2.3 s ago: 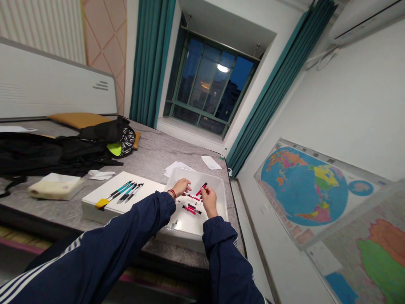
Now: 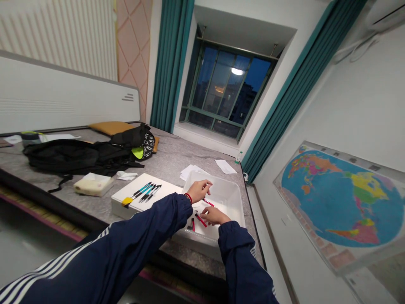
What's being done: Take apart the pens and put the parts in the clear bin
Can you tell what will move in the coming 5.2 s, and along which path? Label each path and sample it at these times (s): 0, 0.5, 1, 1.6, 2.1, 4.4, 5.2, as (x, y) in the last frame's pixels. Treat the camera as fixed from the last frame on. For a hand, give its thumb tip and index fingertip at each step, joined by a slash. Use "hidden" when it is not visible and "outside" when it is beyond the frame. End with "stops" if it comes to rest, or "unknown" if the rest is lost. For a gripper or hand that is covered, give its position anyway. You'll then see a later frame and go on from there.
white pen with black grip: (153, 193) (155, 190) (181, 188) (216, 186) (217, 192) (218, 196) (215, 194)
left hand: (210, 186)/(213, 186) (163, 183)/(159, 183) unknown
right hand: (199, 218)/(202, 218) (205, 214)/(205, 214) (207, 211)/(206, 212) (219, 191)/(217, 197) (225, 194)/(222, 195) (225, 190)/(222, 200) (223, 192)/(222, 200)

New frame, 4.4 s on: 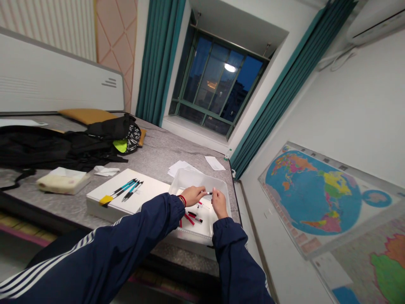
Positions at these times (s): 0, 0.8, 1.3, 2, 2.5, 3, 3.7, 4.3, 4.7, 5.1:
white pen with black grip: (208, 193) (204, 192) (203, 186) (200, 182) (201, 181) (202, 186) stops
left hand: (206, 193)/(205, 195) (204, 190)/(201, 196) (204, 185)/(205, 187) (201, 178)/(197, 170) (197, 172)/(193, 180) (197, 177)/(190, 186) (205, 186)/(200, 188) (200, 180)/(191, 188) (199, 179)/(191, 187) (201, 180)/(194, 190)
right hand: (214, 188)/(211, 197) (212, 190)/(211, 197) (201, 198)/(202, 190) (203, 193)/(204, 200) (212, 182)/(206, 190) (213, 187)/(210, 196) (218, 187)/(215, 198) (213, 188)/(212, 190) (214, 191)/(215, 189) (212, 188)/(211, 191)

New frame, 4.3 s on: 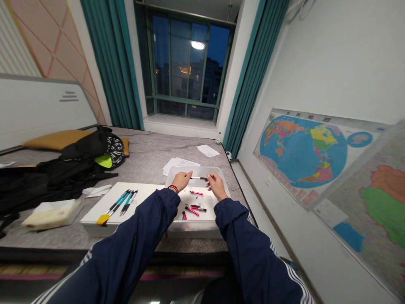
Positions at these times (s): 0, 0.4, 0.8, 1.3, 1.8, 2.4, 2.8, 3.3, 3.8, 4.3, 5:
white pen with black grip: (199, 178) (198, 177) (198, 177) (207, 180) (204, 181) (200, 190) (200, 185) (201, 183) (198, 178) stops
left hand: (192, 172)/(186, 181) (191, 171)/(185, 181) (193, 171)/(189, 183) (198, 181)/(198, 180) (199, 184)/(199, 179) (201, 195)/(198, 192) (202, 188)/(199, 191) (202, 186)/(199, 186) (199, 180)/(194, 186) (200, 180)/(197, 186) (200, 180)/(199, 185)
right hand: (207, 176)/(207, 178) (209, 178)/(209, 175) (205, 176)/(205, 179) (217, 171)/(216, 176) (214, 174)/(213, 178) (200, 186)/(201, 189) (203, 181)/(206, 188) (205, 179)/(207, 186) (200, 173)/(203, 181) (204, 175)/(205, 181) (198, 184)/(203, 190)

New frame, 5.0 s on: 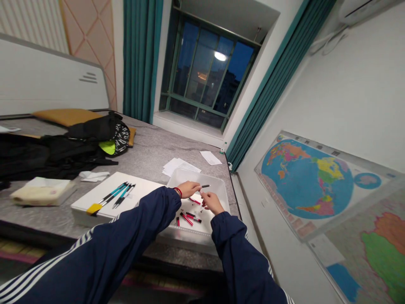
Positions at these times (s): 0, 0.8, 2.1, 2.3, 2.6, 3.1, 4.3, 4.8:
black pen grip piece: hidden hidden (209, 186) (209, 186) (213, 185) hidden (190, 212) (190, 212)
left hand: (201, 188)/(200, 193) (202, 187)/(199, 194) (203, 187)/(203, 189) (203, 188)/(202, 191) (199, 187)/(199, 191) (203, 189)/(197, 194) (201, 182)/(200, 182) (203, 193)/(200, 195)
right hand: (199, 192)/(202, 200) (208, 186)/(209, 193) (211, 186)/(212, 186) (210, 186)/(211, 186) (216, 185)/(217, 185) (206, 188)/(205, 190) (199, 194)/(199, 191) (211, 185)/(211, 189)

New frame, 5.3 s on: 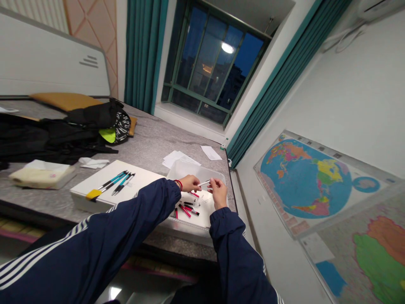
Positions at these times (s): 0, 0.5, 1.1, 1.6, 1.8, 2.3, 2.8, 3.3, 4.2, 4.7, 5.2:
white pen with black grip: (204, 183) (201, 186) (200, 193) (200, 193) (200, 193) (200, 193) (200, 193) (200, 193) hidden hidden hidden
black and clear pen: (123, 184) (123, 184) (123, 184) (123, 184) (126, 181) (131, 175) (152, 165) (209, 183) (203, 189) (203, 188) (206, 186)
left hand: (202, 190)/(198, 191) (200, 189)/(202, 189) (195, 177)/(196, 178) (201, 171)/(199, 175) (184, 161)/(182, 164) (132, 180)/(127, 178) (153, 165)/(149, 166) (205, 185)/(204, 185) (198, 187)/(195, 189) (198, 186)/(196, 188) (202, 186)/(199, 187)
right hand: (211, 179)/(211, 180) (203, 184)/(203, 184) (209, 183)/(210, 185) (205, 184)/(205, 185) (204, 183)/(205, 184) (203, 186)/(203, 187) (203, 187)/(201, 189) (213, 180)/(209, 188) (196, 194)/(196, 196) (207, 184)/(203, 190) (211, 182)/(204, 186)

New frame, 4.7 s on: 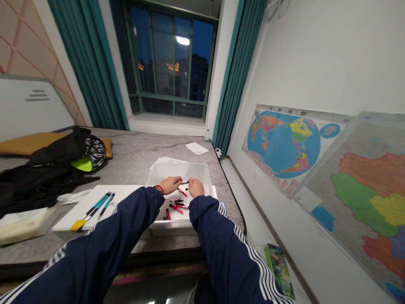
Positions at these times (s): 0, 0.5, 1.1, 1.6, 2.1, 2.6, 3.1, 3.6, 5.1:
black and clear pen: (184, 182) (185, 180) (185, 180) (183, 177) (184, 177) (184, 178) (179, 172) (177, 170) (176, 168)
left hand: (182, 183)/(182, 186) (185, 181)/(183, 183) (184, 180)/(181, 182) (183, 180)/(180, 178) (182, 175)/(180, 179) (184, 179)/(182, 180) (182, 174)/(180, 171) (180, 171)/(177, 169) (181, 171)/(179, 169)
right hand: (190, 178)/(190, 184) (193, 175)/(189, 181) (192, 176)/(188, 182) (192, 173)/(188, 178) (191, 177)/(189, 177) (188, 172)/(187, 182) (182, 182)/(180, 184) (181, 182)/(179, 183) (180, 179)/(178, 183)

